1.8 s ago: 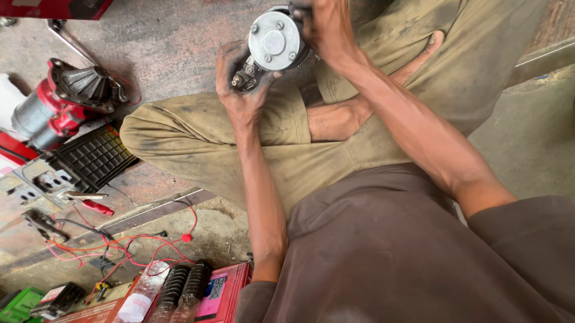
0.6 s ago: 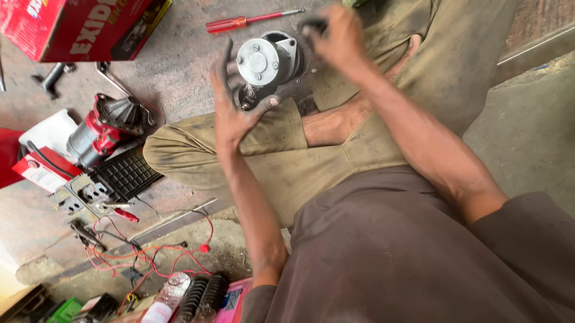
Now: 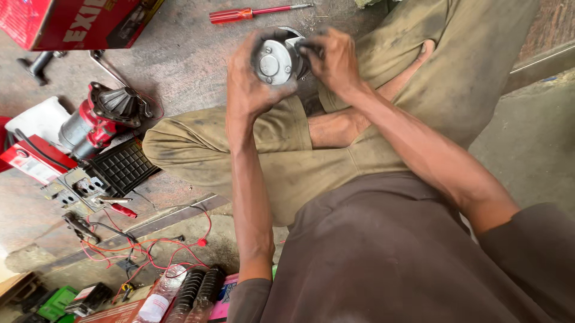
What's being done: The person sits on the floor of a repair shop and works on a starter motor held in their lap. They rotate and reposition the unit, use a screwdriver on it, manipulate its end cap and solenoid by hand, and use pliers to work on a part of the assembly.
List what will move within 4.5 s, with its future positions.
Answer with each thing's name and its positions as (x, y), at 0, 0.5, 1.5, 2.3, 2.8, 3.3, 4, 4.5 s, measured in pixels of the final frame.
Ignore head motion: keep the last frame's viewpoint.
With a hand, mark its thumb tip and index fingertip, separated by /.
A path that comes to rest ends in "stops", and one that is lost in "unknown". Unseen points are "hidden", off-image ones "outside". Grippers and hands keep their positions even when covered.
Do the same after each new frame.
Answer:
silver and black starter motor: (277, 59) (267, 81) (270, 87) (289, 84) (290, 79) (280, 79) (287, 83) (289, 86)
folded dark sandpaper piece: (310, 48) (301, 70) (296, 104) (302, 80) (304, 91) (291, 72) (311, 100) (309, 69)
left hand: (291, 86)/(278, 42) (287, 93)/(265, 60) (287, 106)/(277, 58) (304, 100)/(278, 59) (307, 95)/(282, 54) (302, 77)/(264, 53) (251, 56)/(293, 56) (249, 58)/(292, 53)
right hand: (298, 45)/(300, 39) (291, 60)/(295, 53) (292, 88)/(292, 79) (279, 76)/(281, 65) (279, 77)/(281, 65) (282, 78)/(283, 68) (296, 93)/(293, 86) (312, 82)/(294, 79)

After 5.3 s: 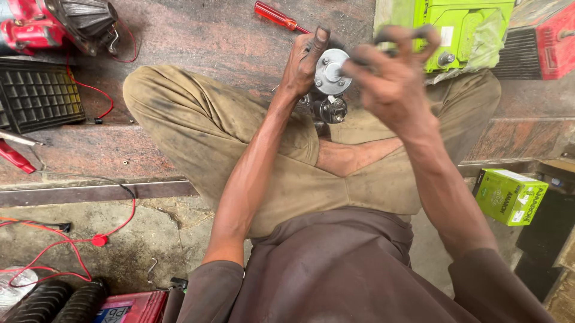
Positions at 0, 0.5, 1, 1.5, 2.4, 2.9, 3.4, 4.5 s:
silver and black starter motor: (332, 79) (335, 79) (335, 80) (331, 79) (325, 75) (288, 71) (290, 88) (316, 98)
folded dark sandpaper piece: (377, 54) (364, 48) (357, 54) (357, 61) (387, 99) (312, 98) (323, 97) (335, 69)
left hand: (321, 34)/(342, 54) (321, 34)/(345, 52) (320, 32)/(342, 54) (316, 32)/(340, 54) (337, 52)/(336, 38) (330, 69)/(308, 67) (303, 108)/(268, 35) (333, 121)/(298, 65)
right hand: (369, 67)/(349, 71) (361, 64)/(350, 51) (348, 58)/(353, 50) (339, 49)/(346, 43) (376, 90)/(373, 86) (310, 89)/(295, 94) (296, 107)/(324, 82) (335, 85)/(322, 74)

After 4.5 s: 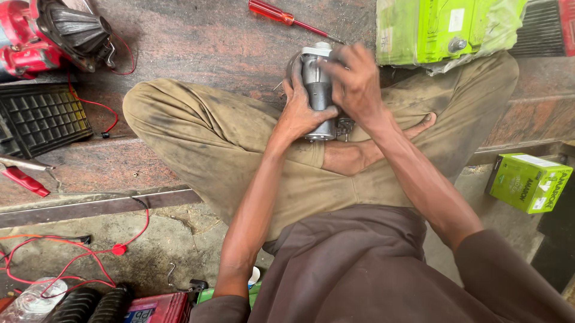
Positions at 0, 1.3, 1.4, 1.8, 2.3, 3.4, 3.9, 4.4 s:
silver and black starter motor: (319, 92) (326, 86) (326, 88) (327, 89) (328, 87) (326, 83) (320, 74) (327, 78)
folded dark sandpaper piece: (337, 61) (338, 54) (339, 60) (345, 79) (344, 74) (391, 74) (337, 87) (336, 91)
left hand: (338, 115)/(298, 58) (342, 110)/(298, 57) (341, 110)/(298, 58) (343, 112)/(297, 59) (345, 113)/(297, 59) (336, 106)/(296, 53) (338, 122)/(295, 53) (341, 118)/(301, 46)
right hand: (338, 78)/(324, 68) (342, 72)/(323, 65) (341, 75)/(326, 67) (334, 66)/(339, 59) (332, 67)/(338, 62) (376, 65)/(378, 55) (327, 91)/(323, 78) (332, 86)/(331, 78)

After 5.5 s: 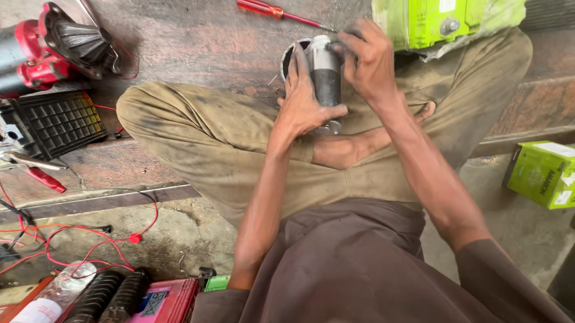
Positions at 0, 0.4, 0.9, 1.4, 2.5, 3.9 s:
silver and black starter motor: (325, 83) (330, 84) (335, 80) (331, 81) (308, 70) (321, 84)
folded dark sandpaper piece: (338, 48) (334, 54) (346, 36) (342, 49) hidden (344, 62)
left hand: (346, 113)/(289, 43) (353, 112)/(291, 39) (358, 113)/(300, 40) (354, 112)/(296, 38) (330, 95)/(284, 43) (330, 87)/(309, 53)

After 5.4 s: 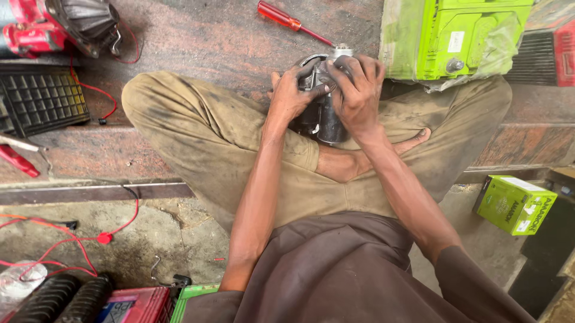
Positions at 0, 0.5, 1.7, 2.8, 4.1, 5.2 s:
silver and black starter motor: (323, 100) (331, 100) (337, 103) (351, 76) (344, 90) (341, 87)
folded dark sandpaper piece: (333, 72) (361, 52) (363, 60) (383, 82) (357, 77) (358, 68)
left hand: (333, 91)/(319, 60) (333, 93)/(318, 65) (347, 96)/(329, 66) (338, 99)/(328, 67) (337, 97)/(342, 70) (334, 97)/(341, 66)
right hand: (343, 79)/(339, 66) (347, 67)/(347, 55) (357, 64)/(351, 57) (385, 71)/(387, 52) (361, 89)/(358, 76) (375, 81)/(359, 71)

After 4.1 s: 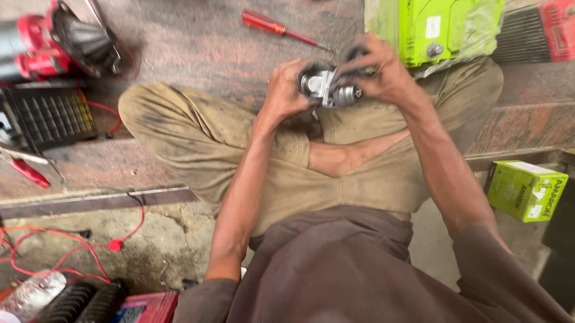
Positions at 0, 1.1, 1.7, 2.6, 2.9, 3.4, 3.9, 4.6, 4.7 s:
silver and black starter motor: (329, 86) (325, 83) (323, 82) (326, 75) (321, 71) (322, 77) (314, 71) (319, 77) (319, 78)
folded dark sandpaper piece: (342, 74) (341, 64) (339, 43) (337, 19) stops
red-handled screwdriver: (279, 29) (279, 29) (279, 29) outside (474, 106) (409, 148) (395, 138) (408, 126) (409, 123)
left hand: (323, 94)/(324, 67) (320, 94)/(323, 63) (308, 90)/(308, 60) (316, 85)/(320, 57) (313, 82)/(312, 51) (312, 88)/(314, 61) (304, 83)/(304, 51) (314, 91)/(312, 59) (313, 91)/(313, 59)
right hand: (346, 84)/(341, 71) (358, 75)/(339, 67) (355, 29)/(346, 9) outside (450, 106)/(480, 89) (392, 153)/(419, 146) (388, 135)/(402, 131) (404, 125)/(411, 125) (401, 121)/(404, 121)

